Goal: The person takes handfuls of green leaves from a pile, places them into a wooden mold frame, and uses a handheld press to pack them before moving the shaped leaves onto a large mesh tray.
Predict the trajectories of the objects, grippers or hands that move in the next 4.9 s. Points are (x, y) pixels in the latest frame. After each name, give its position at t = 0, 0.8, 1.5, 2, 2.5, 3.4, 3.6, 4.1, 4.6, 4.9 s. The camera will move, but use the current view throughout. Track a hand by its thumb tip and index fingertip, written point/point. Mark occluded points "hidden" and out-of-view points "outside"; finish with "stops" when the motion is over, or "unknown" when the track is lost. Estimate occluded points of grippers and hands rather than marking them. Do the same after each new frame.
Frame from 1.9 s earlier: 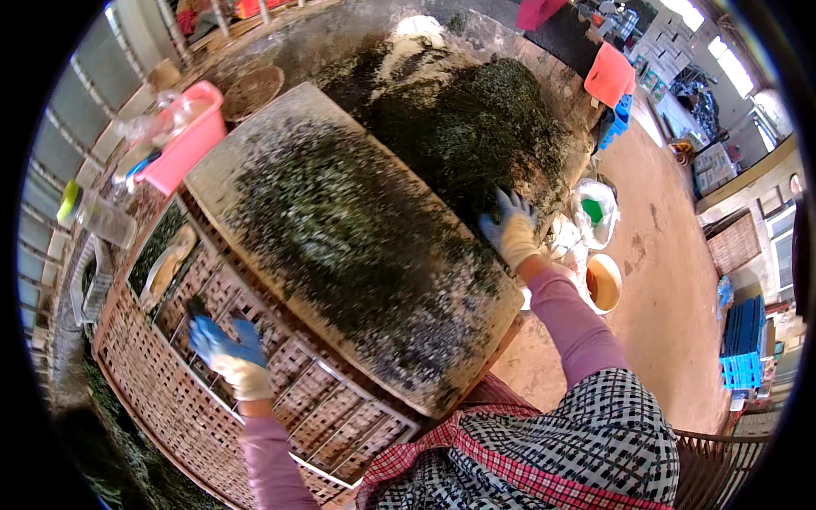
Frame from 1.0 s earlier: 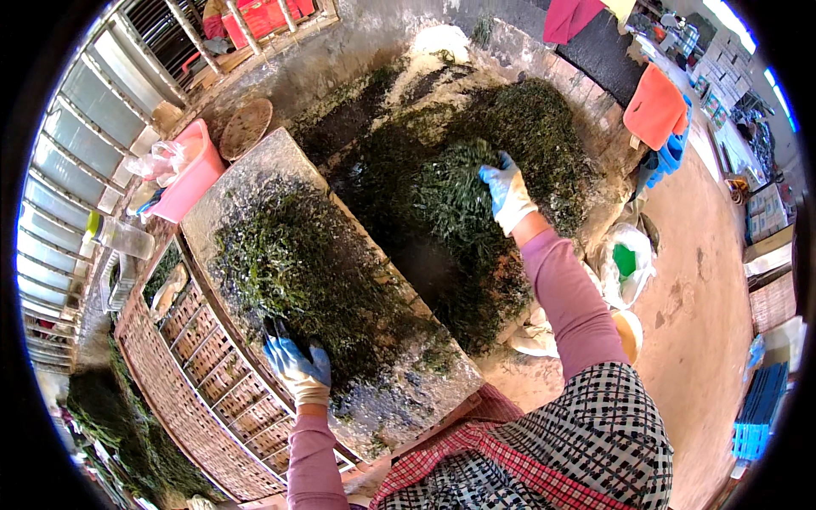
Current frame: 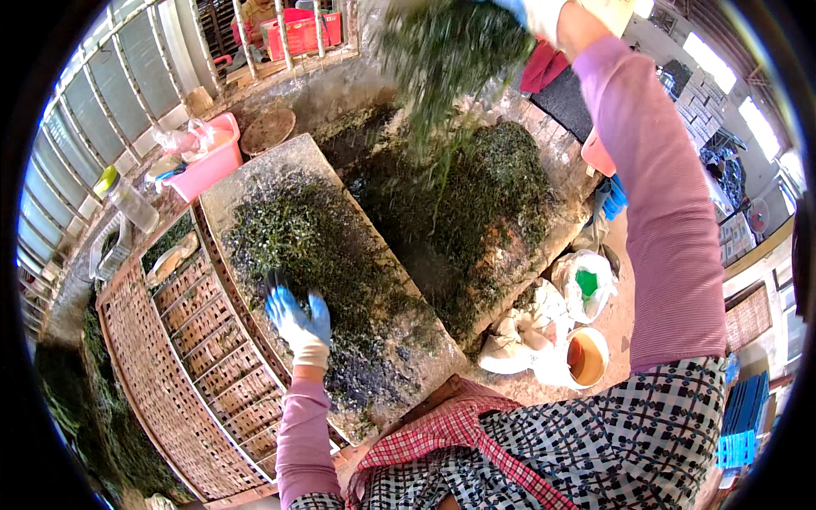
bunch of long green leaves: (453, 54) (483, 140) (495, 135) (504, 81) (421, 50) (467, 184) (460, 189) (462, 230) (309, 301) (205, 310)
left hand: (313, 293)/(285, 283) (410, 176)/(444, 174) (461, 69)/(466, 80) outside outside (438, 169)/(447, 159) (446, 176)/(450, 164) (445, 235)/(441, 232) (276, 310)/(286, 307) (194, 330)/(206, 328)
right hand: (478, 4)/outside (492, 82)/(471, 76) (481, 200)/(475, 186) (449, 154)/(440, 118) (474, 249)/(475, 246) (447, 161)/(435, 128) (450, 177)/(434, 157) (445, 184)/(430, 172) (365, 296)/(350, 299) (253, 261)/(255, 268)

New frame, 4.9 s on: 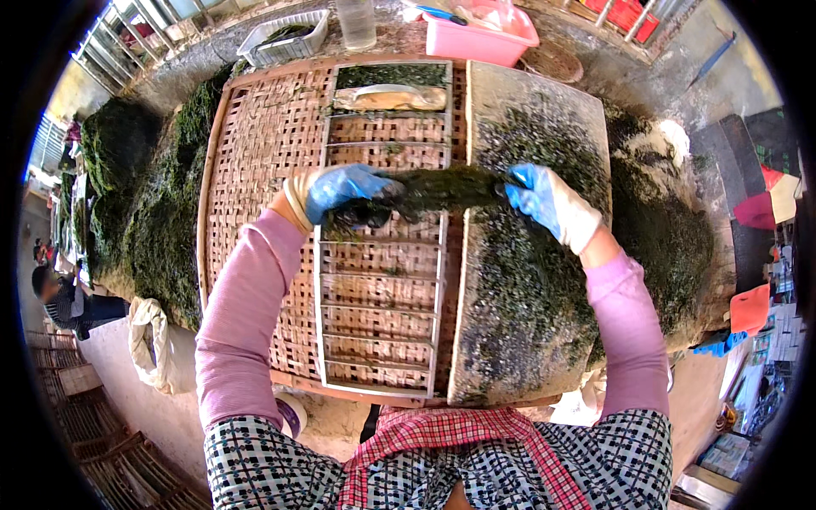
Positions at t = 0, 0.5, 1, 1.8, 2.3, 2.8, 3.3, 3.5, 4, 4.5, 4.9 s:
bunch of long green leaves: (436, 190) (358, 126) (385, 127) (388, 124) (396, 126) (393, 129) (398, 125) (388, 122) (371, 124) (370, 124) (389, 126)
small clump of green leaves: hidden hidden hidden hidden (577, 170) (608, 162) (599, 47) (476, 15) (380, 121) hidden hidden
left hand: (390, 196)/(401, 203) (300, 130)/(297, 113) (368, 155)/(363, 132) (366, 154)/(360, 130) (359, 153)/(351, 132) (350, 153)/(346, 131) (359, 152)/(352, 129) (352, 151)/(343, 127) (363, 155)/(361, 140) (397, 150)/(400, 133) (346, 146)/(347, 135)
right hand: (514, 176)/(508, 183) (408, 130)/(419, 118) (494, 124)/(511, 117) (488, 141)/(487, 123) (583, 188)/(583, 157) (623, 155)/(627, 140) (629, 44)/(623, 20) outside (396, 128)/(401, 103) (435, 131)/(432, 107) (449, 154)/(446, 133)

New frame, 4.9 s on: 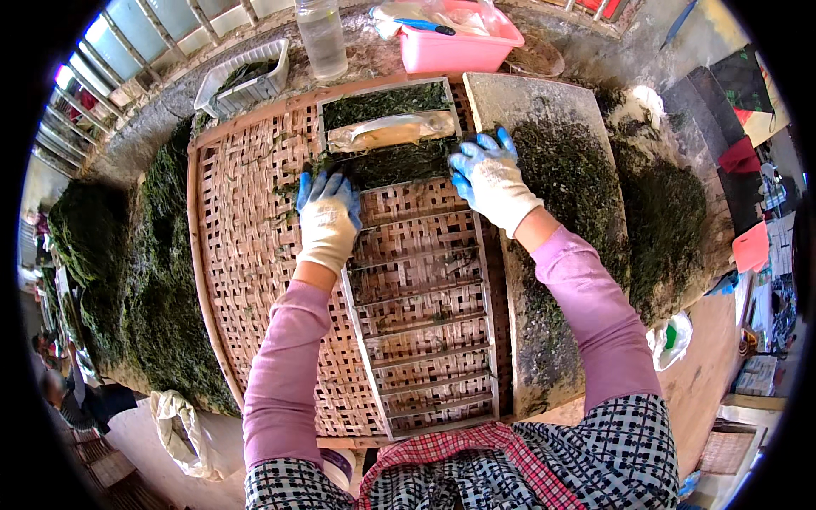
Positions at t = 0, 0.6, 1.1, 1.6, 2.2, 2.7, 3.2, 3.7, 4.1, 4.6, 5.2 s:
bunch of long green leaves: (393, 164) (392, 164) (390, 168) (382, 162) (345, 173) (402, 160) (401, 165) (392, 167) (384, 166) (391, 167) (392, 167)
left hand: (349, 196)/(345, 182) (400, 195)/(391, 178) (474, 199)/(459, 171) (421, 194)/(407, 175) (383, 201)/(369, 185) (409, 203)/(394, 190) (414, 202)/(403, 188) (417, 201)/(399, 196) (352, 187)/(350, 176) (351, 194)/(343, 172) (372, 211)/(357, 182)
right hand: (463, 183)/(454, 160) (454, 174)/(442, 151) (463, 157)/(457, 143) (437, 156)/(430, 143) (340, 159)/(323, 149) (336, 208)/(327, 175) (374, 171)/(358, 151) (438, 153)/(424, 141) (443, 167)/(428, 145) (437, 189)/(416, 162) (426, 154)/(426, 143)

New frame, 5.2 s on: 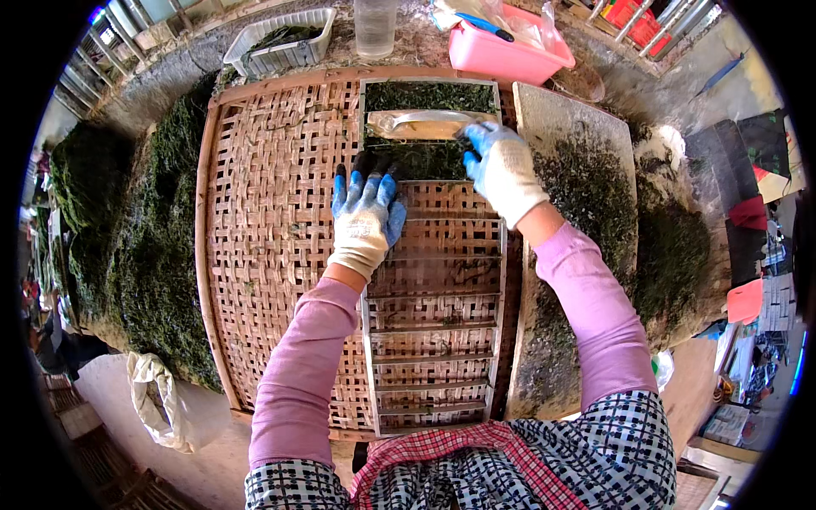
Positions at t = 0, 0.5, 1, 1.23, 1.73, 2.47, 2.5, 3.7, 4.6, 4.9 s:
wooden hand press with metal handle: (430, 124) (431, 125) (425, 159) (429, 157) (436, 156) stops
bunch of long green leaves: hidden hidden hidden hidden hidden (664, 293) (664, 293) (687, 256) (719, 270) (716, 273)
left hand: (398, 202)/(387, 170) (400, 200)/(372, 165) (395, 197)/(353, 155) (393, 189)/(356, 159) (369, 179)/(352, 163) (358, 188)/(338, 171) (374, 196)/(351, 177) (541, 306)/(538, 278) (680, 282)/(678, 242) (722, 270)/(727, 269)
right hand: (465, 155)/(465, 144) (436, 126)/(444, 115) (431, 156)/(437, 151) (453, 179)/(460, 142) (472, 411)/(488, 409) (615, 353)/(622, 339) (617, 349)/(628, 336) (724, 254)/(727, 235) (759, 258)/(763, 225) (763, 278)/(773, 244)

